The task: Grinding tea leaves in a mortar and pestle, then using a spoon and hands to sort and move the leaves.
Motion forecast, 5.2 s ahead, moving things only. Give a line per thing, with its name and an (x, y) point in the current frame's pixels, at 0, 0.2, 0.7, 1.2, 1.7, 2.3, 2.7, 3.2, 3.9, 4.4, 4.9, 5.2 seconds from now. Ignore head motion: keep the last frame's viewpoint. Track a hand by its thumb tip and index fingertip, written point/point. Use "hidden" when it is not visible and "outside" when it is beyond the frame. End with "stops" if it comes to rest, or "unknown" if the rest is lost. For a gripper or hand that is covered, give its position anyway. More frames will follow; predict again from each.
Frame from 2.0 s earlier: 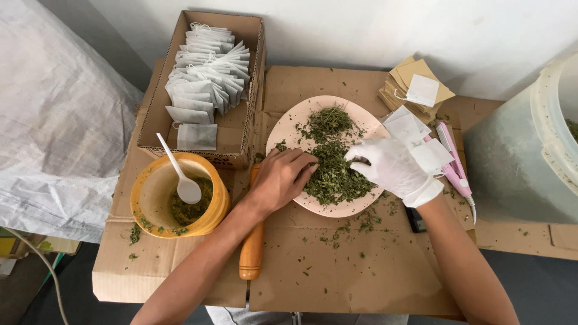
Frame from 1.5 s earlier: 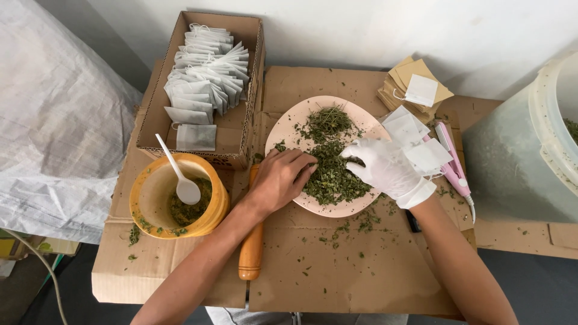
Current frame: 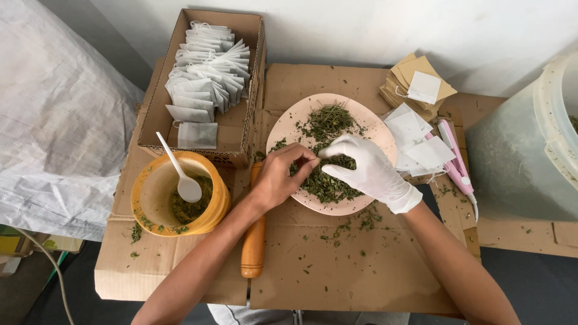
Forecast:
pile of dried green tea leaves: (331, 176) (331, 173) (333, 173) (333, 173) (330, 175) (331, 174) (330, 177) (330, 177) (344, 174) (335, 175) (331, 171) (328, 174)
left hand: (314, 164)/(318, 165) (312, 159)/(314, 161) (312, 154)/(311, 147) (311, 168)/(315, 156) (310, 172)/(320, 164) (321, 168)/(325, 158) (317, 170)/(324, 166) (316, 164)/(321, 161) (320, 174)/(325, 157) (312, 178)/(324, 165) (307, 175)/(326, 142) (297, 168)/(313, 146)
right hand: (324, 165)/(323, 156) (319, 165)/(321, 145) (331, 134)/(334, 136) (330, 140)/(326, 132) (331, 162)/(326, 148) (335, 163)/(326, 149) (328, 172)/(322, 156) (324, 167)/(324, 160) (343, 122)/(345, 109) (344, 167)/(336, 151) (331, 173)/(323, 145) (327, 167)/(325, 160)

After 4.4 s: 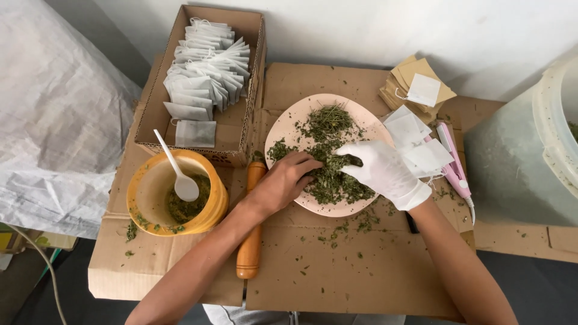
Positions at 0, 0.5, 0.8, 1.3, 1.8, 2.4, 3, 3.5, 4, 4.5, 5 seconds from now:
left hand: (312, 179)/(324, 166) (306, 176)/(326, 142) (296, 168)/(313, 146) (295, 160)/(299, 129) (295, 156)/(307, 140) (310, 161)/(314, 153) (319, 167)/(320, 163) (313, 164)/(315, 165) (313, 161)/(315, 163) (317, 164)/(320, 164) (316, 163)/(320, 156)
right hand: (344, 169)/(336, 152) (330, 174)/(323, 146) (327, 168)/(325, 160) (311, 178)/(306, 162) (336, 163)/(321, 150) (323, 164)/(319, 158) (322, 169)/(320, 151) (330, 169)/(326, 147) (326, 160)/(328, 156) (327, 163)/(327, 158) (328, 152)/(327, 149)

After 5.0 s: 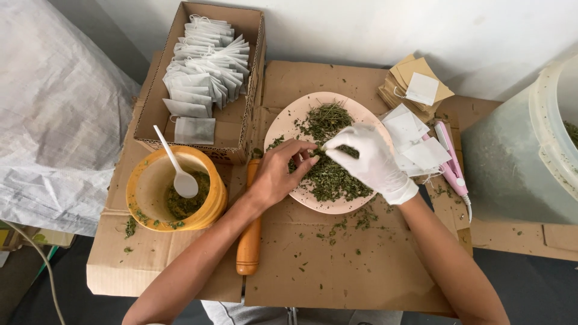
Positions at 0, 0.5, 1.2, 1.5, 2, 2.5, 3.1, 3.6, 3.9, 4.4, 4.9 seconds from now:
left hand: (314, 161)/(318, 154) (312, 181)/(316, 162) (303, 164)/(320, 151) (299, 163)/(322, 150) (303, 163)/(322, 154) (321, 175)/(325, 174) (318, 169)/(321, 167) (317, 180)/(319, 157) (311, 176)/(318, 157) (304, 166)/(320, 155) (309, 166)/(321, 157)
right hand: (326, 150)/(325, 147) (329, 138)/(324, 126) (340, 152)/(322, 141) (351, 164)/(335, 143) (335, 178)/(339, 176) (328, 171)/(332, 167) (338, 113)/(339, 103) (344, 184)/(350, 156) (342, 163)/(335, 147) (358, 150)/(340, 137) (345, 173)/(345, 169)

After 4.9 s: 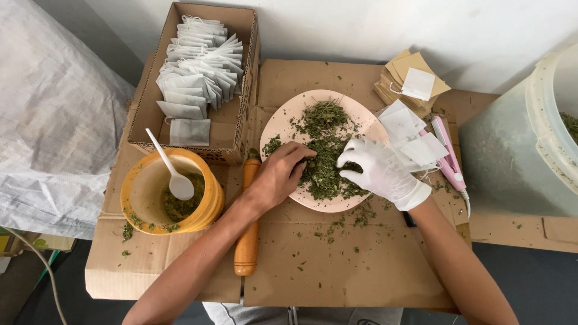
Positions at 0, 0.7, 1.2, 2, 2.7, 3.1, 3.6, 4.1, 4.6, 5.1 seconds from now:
left hand: (304, 165)/(317, 156) (306, 166)/(316, 156) (321, 177)/(323, 171) (312, 162)/(317, 154) (315, 174)/(319, 157) (313, 175)/(318, 155) (313, 174)/(318, 155) (320, 173)/(323, 170) (314, 166)/(321, 164) (315, 165)/(316, 148)
right hand: (341, 171)/(341, 167) (344, 161)/(343, 156) (335, 161)/(334, 149) (335, 131)/(334, 126) (327, 174)/(320, 154) (344, 155)/(335, 129) (351, 163)/(352, 157) (330, 173)/(328, 163) (327, 164)/(325, 160) (336, 112)/(335, 104)

